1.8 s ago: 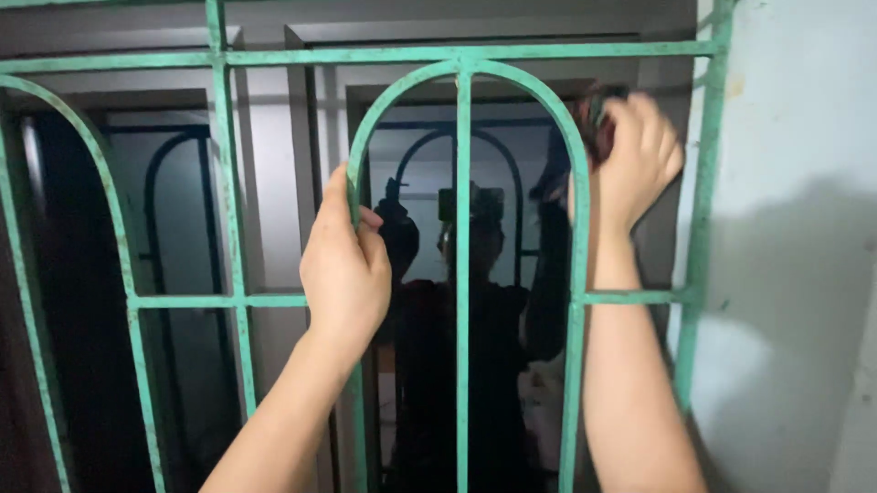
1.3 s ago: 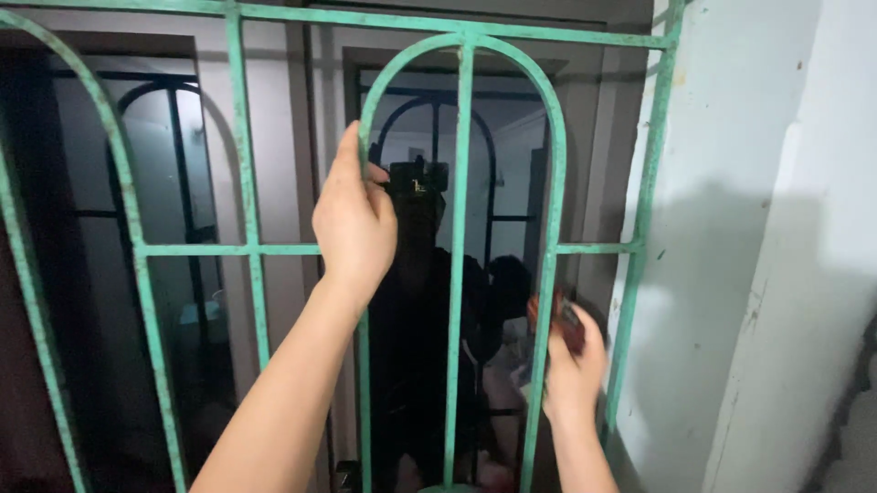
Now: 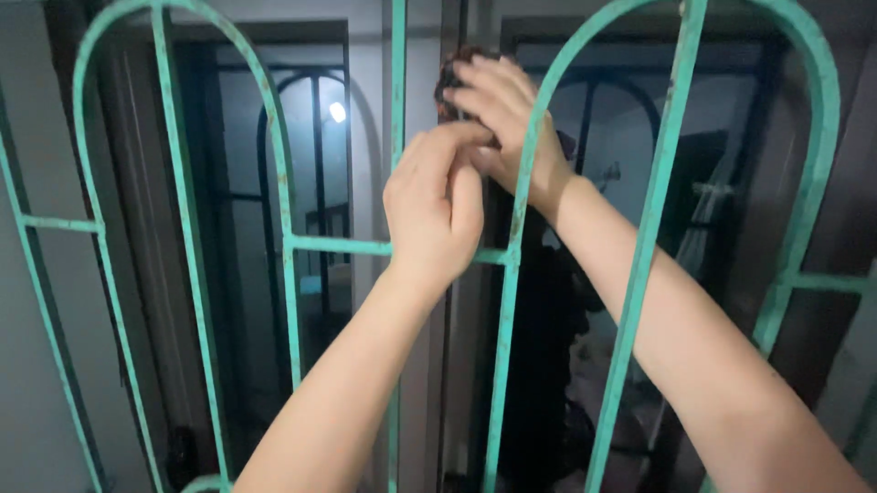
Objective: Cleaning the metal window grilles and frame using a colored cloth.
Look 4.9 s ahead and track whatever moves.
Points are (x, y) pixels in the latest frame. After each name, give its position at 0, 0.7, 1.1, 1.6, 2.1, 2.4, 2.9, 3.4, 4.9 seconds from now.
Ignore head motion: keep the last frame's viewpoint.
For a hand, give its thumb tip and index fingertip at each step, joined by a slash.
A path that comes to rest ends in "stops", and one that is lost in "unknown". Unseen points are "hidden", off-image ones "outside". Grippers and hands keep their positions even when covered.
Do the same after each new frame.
dark red patterned cloth: (463, 82) (582, 73) (473, 364) (631, 117) (577, 108) (705, 114) (649, 259) (494, 344) (498, 336)
left hand: (461, 162)/(479, 135) (457, 186)/(470, 179) (451, 174)/(461, 167) (450, 184)/(461, 177) (449, 185)/(458, 175) (455, 186)/(462, 179) (453, 190)/(456, 184) (449, 269)/(457, 243) outside
right hand: (465, 135)/(452, 89) (556, 105)/(580, 59) (498, 394)/(470, 373) (598, 177)/(619, 120) (573, 166)/(574, 107) (648, 130)/(723, 100) (611, 272)/(663, 244) (508, 381)/(482, 348) (496, 395)/(471, 358)

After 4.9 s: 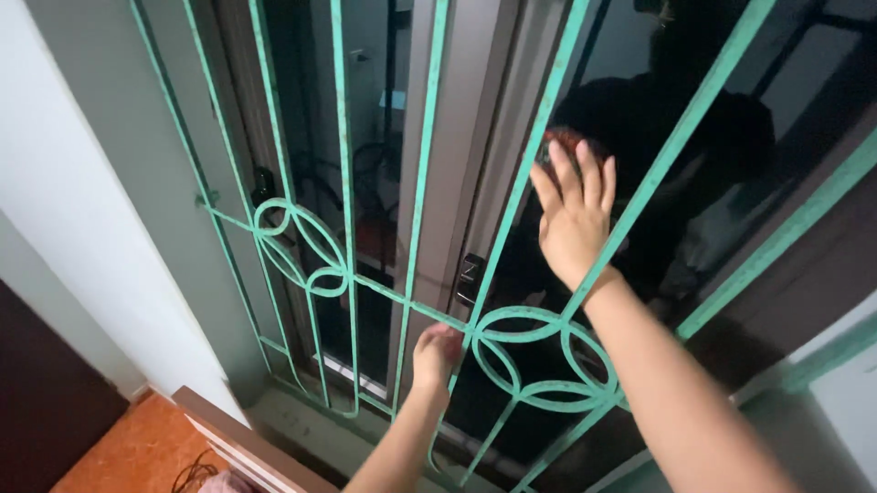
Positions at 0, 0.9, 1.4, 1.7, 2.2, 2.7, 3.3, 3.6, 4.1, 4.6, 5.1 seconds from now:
dark red patterned cloth: (567, 151) (460, 250) (497, 277) (559, 276) (436, 268) (483, 55) (439, 99) outside outside (412, 212) (428, 216)
left hand: (443, 329)/(449, 325) (484, 305)/(498, 316) (492, 323)/(492, 336) (477, 329)/(474, 330) (433, 349)/(442, 346) (387, 296)/(400, 291) (393, 208)/(406, 202) (389, 128)/(399, 113) (383, 179)/(393, 169) (272, 259)/(266, 254) (367, 331)/(372, 313)
right hand: (545, 213)/(529, 167) (486, 275)/(462, 263) (519, 302)/(500, 284) (572, 274)/(567, 245) (445, 288)/(448, 257) (495, 64)/(516, 16) (446, 114)/(442, 66) outside (399, 43)/outside (414, 249)/(394, 234) (425, 244)/(412, 211)

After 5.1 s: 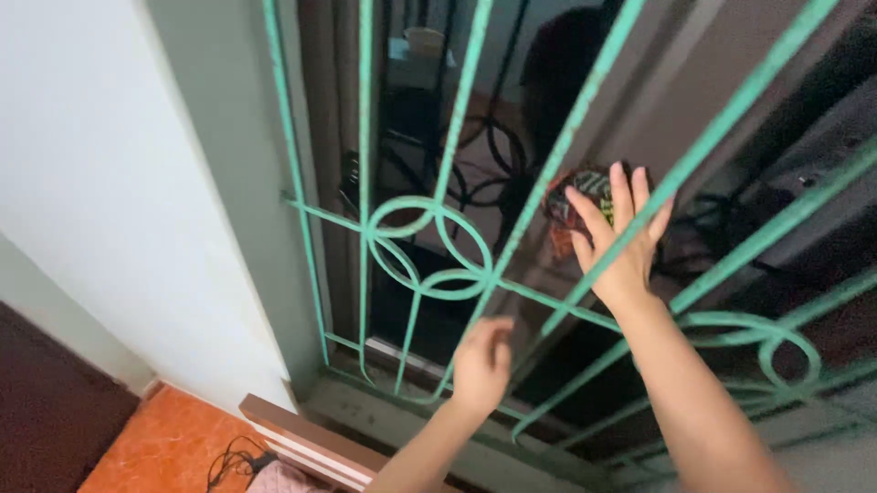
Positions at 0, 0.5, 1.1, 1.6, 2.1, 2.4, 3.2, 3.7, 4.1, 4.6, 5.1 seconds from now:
dark red patterned cloth: (584, 205) (576, 206) (544, 288) (556, 262) (497, 330) (504, 335) (477, 358) (518, 332) (529, 328) (667, 377) outside
left hand: (499, 340)/(503, 320) (590, 266)/(597, 235) (556, 305)/(563, 283) (569, 289)/(566, 261) (510, 338)/(486, 321) (488, 325)/(487, 317) (499, 378)/(497, 358) (511, 380)/(496, 347) (530, 362)/(525, 353) (645, 361)/(625, 353) outside
right hand: (573, 238)/(567, 201) (579, 253)/(580, 201) (597, 367)/(597, 332) (564, 400)/(560, 366) (526, 352)/(511, 352) (510, 336)/(499, 332) (501, 338)/(482, 334) (535, 338)/(531, 327) (550, 344)/(535, 346) (718, 399)/(696, 378) outside

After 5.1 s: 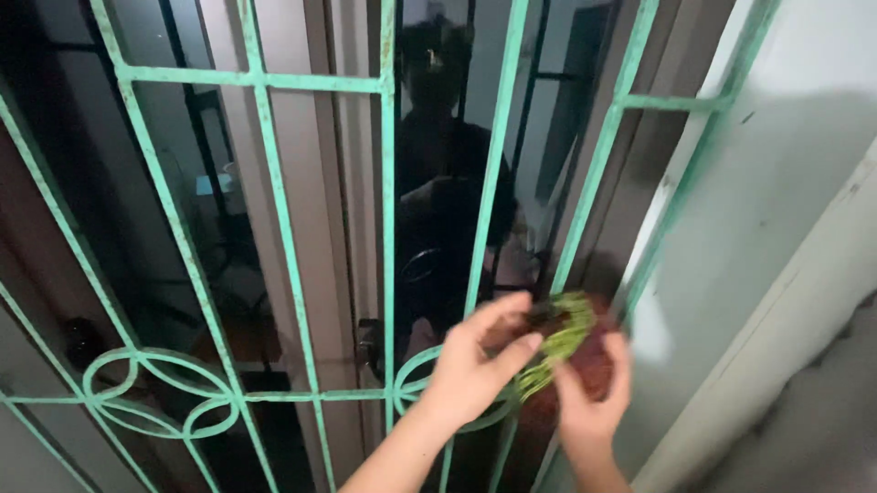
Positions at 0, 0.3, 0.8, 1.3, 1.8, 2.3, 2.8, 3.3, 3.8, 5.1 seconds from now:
dark red patterned cloth: (569, 349) (555, 218) (436, 271) (485, 152) (403, 302) (466, 220) (521, 289) (663, 65) (620, 176) (576, 257)
left hand: (524, 340)/(521, 305) (465, 319)/(457, 293) (439, 328)/(446, 326) (437, 331)/(444, 334) (439, 331)/(444, 335) (441, 338)/(447, 342) (445, 335)/(446, 338) (439, 332)/(441, 337) (534, 272)/(539, 229) (555, 273)/(554, 217)
right hand: (542, 365)/(585, 322) (559, 225)/(588, 188) (444, 302)/(435, 277) (488, 177)/(484, 158) (421, 323)/(392, 306) (487, 242)/(478, 231) (539, 303)/(531, 270) (619, 93)/(655, 57) (591, 197)/(622, 160) (545, 276)/(583, 253)

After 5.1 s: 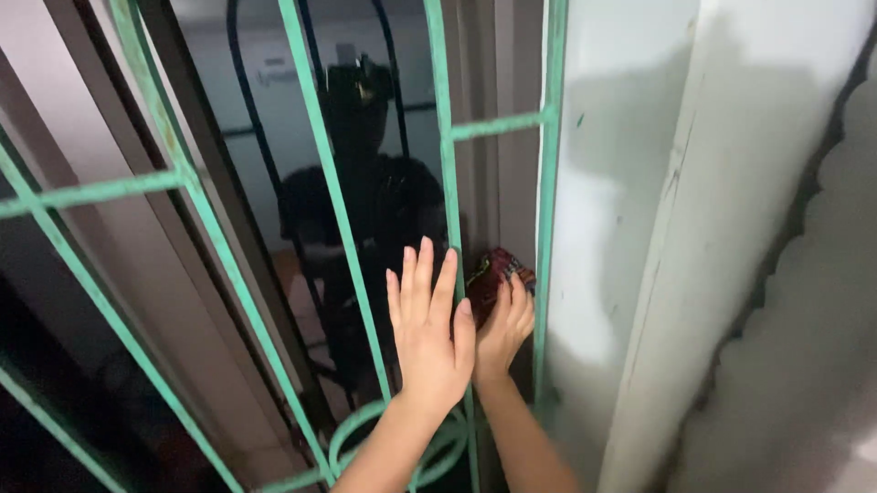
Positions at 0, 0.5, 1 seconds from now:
dark red patterned cloth: (499, 281) (488, 331) (454, 414)
left hand: (462, 304)/(450, 255) outside/(444, 479) outside
right hand: (476, 303)/(503, 277) (480, 350)/(484, 328) (457, 441)/(464, 428)

